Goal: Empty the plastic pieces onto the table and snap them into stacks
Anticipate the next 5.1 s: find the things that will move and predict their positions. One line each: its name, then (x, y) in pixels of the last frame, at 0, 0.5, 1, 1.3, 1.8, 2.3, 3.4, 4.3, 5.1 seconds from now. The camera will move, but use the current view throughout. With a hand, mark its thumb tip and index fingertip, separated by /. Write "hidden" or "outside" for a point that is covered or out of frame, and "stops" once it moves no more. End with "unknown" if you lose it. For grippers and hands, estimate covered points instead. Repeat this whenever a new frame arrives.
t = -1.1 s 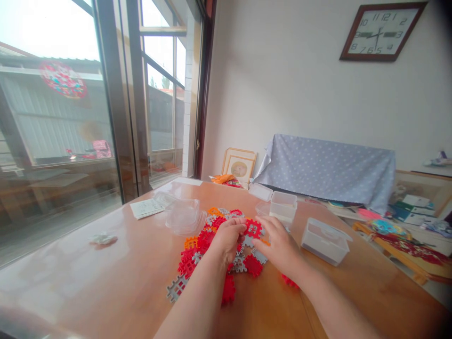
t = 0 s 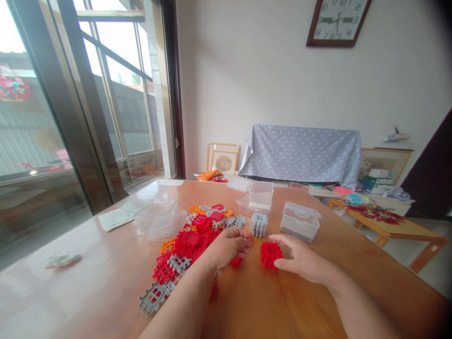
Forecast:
left hand: (252, 243)/(250, 240) (260, 255)/(258, 249) (227, 228)/(228, 224) (209, 230)/(213, 226) (204, 225)/(207, 220) (196, 214)/(194, 210) (208, 240)/(211, 238) (216, 247)/(211, 227) (215, 238)/(216, 234)
right hand: (277, 262)/(270, 239) (277, 265)/(269, 241) (276, 239)/(273, 241) (273, 237)/(276, 247) (275, 234)/(280, 248) (282, 232)/(286, 247) (286, 228)/(282, 240) (283, 229)/(287, 244) (280, 230)/(286, 244)

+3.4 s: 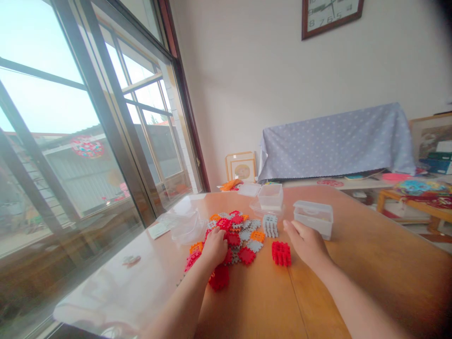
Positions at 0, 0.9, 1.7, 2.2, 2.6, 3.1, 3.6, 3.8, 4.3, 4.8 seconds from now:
red plastic waffle piece: hidden hidden hidden hidden hidden hidden (243, 228) (252, 234) (261, 239) (281, 242)
left hand: (225, 242)/(228, 240) (229, 245)/(225, 230) (229, 239)/(231, 236) unknown
right hand: (287, 225)/(288, 237) (286, 226)/(294, 240) (284, 228)/(294, 241) (283, 227)/(294, 241) (284, 229)/(293, 242) (283, 228)/(291, 242) (272, 236)/(272, 236) (264, 245)/(264, 229) (266, 248)/(264, 232) (288, 249)/(285, 241)

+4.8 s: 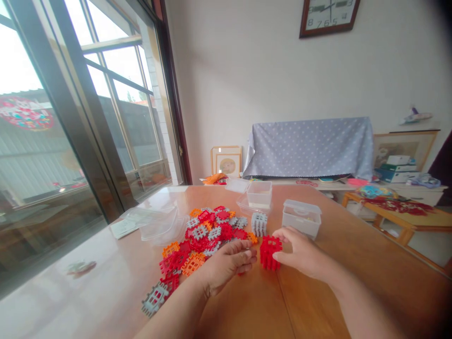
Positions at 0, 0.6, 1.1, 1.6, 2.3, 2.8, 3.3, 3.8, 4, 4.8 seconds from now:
left hand: (254, 254)/(254, 246) (256, 257)/(258, 245) (256, 255)/(263, 247) (256, 255)/(263, 247) (258, 257)/(265, 248) (250, 252)/(258, 247) (207, 231)/(207, 230) (210, 244)/(216, 241) (222, 246)/(228, 240) (221, 245)/(223, 236)
right hand: (278, 252)/(274, 243) (281, 241)/(279, 238) (278, 247)/(276, 244) (281, 249)/(280, 253) (285, 255)/(284, 260) (285, 252)/(286, 257) (280, 238)/(281, 246) (275, 237)/(275, 243) stops

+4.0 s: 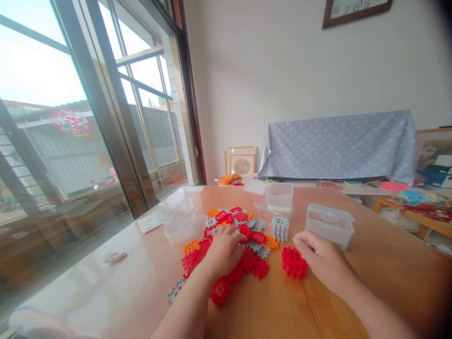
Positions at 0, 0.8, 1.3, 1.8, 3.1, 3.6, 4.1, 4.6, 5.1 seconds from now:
red plastic waffle piece: hidden hidden (243, 234) (278, 247) (292, 244) (294, 252) stops
left hand: (243, 248)/(249, 242) (241, 246)/(242, 237) (243, 238)/(243, 240) (271, 242)/(269, 248) (270, 247)/(265, 236) (267, 247)/(263, 240) (252, 246)/(258, 242) (233, 235)/(237, 231) (217, 221)/(216, 214)
right hand: (298, 242)/(299, 251) (298, 241)/(298, 249) (298, 242)/(299, 251) (283, 251)/(283, 253) (299, 257)/(291, 239) (302, 263)/(294, 245) (303, 243)/(297, 235) (301, 238)/(296, 237) (305, 232)/(312, 247)

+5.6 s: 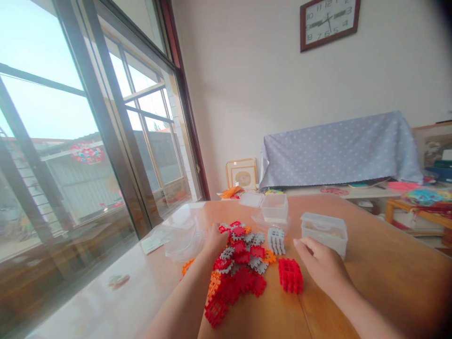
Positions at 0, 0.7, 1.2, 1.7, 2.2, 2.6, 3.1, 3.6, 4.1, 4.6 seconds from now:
red plastic waffle piece: hidden hidden (224, 234) (241, 235) (266, 247) (273, 251) (291, 256) (289, 264) stops
right hand: (296, 242)/(303, 257) (298, 239)/(302, 253) (297, 241)/(303, 255) (295, 242)/(299, 255) (276, 265)/(274, 241) (276, 264)/(274, 240) (299, 268)/(287, 243) (301, 276)/(285, 250) (296, 264)/(287, 244) (297, 251)/(291, 243)

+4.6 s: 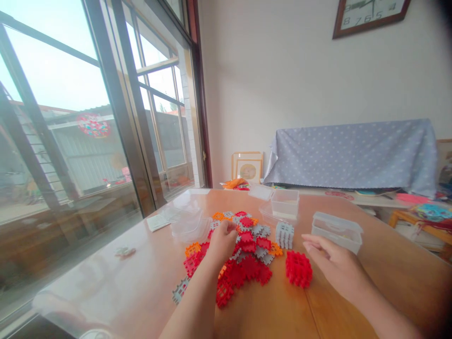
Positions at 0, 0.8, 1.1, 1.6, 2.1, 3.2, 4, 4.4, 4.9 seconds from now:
red plastic waffle piece: hidden hidden hidden (226, 227) (243, 225) (298, 252) (299, 259) stops
left hand: (237, 234)/(238, 231) (237, 249)/(243, 231) (231, 230)/(230, 220) (228, 224)/(226, 219) (240, 224)/(236, 217) (279, 250)/(275, 244) (231, 222)/(229, 219) (242, 252)/(240, 243) (247, 233)/(242, 229)
right hand: (309, 247)/(303, 238) (308, 248)/(301, 242) (307, 248)/(300, 242) (307, 247)/(300, 243) (305, 247)/(299, 241) (307, 264)/(298, 243) (309, 250)/(304, 243) (308, 248)/(303, 243) (305, 247)/(300, 240)

